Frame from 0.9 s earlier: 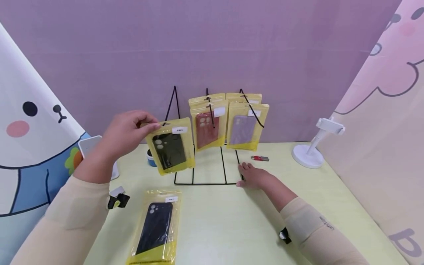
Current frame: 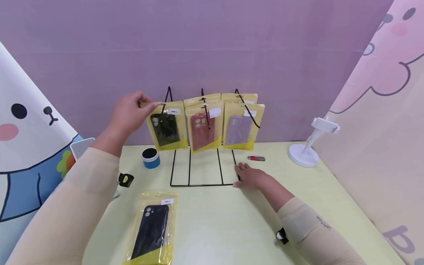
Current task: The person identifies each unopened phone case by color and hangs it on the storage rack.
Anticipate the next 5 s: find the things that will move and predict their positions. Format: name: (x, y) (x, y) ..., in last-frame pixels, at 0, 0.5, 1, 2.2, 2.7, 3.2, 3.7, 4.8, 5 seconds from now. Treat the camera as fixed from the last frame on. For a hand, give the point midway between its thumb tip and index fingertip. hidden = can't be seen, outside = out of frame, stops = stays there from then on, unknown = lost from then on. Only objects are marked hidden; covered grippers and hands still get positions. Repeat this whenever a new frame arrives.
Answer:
dark green phone case in yellow pouch: (166, 127) (169, 121) (170, 120) stops
black phone case in yellow pouch: (152, 230) (152, 230) (152, 230) (152, 230) (152, 230) (151, 230) (155, 218) (161, 152) (160, 149)
left hand: (153, 105) (156, 99) (155, 95) (156, 182) (152, 196) (148, 197) (151, 182) (146, 127) (149, 127)

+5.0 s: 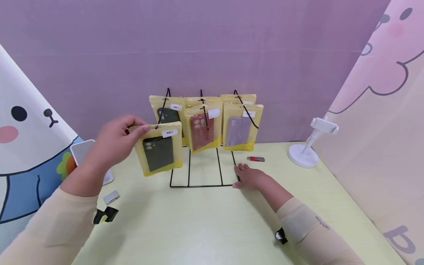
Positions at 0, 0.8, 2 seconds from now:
black phone case in yellow pouch: (159, 149) (167, 133) (167, 133)
left hand: (147, 128) (151, 114) unknown

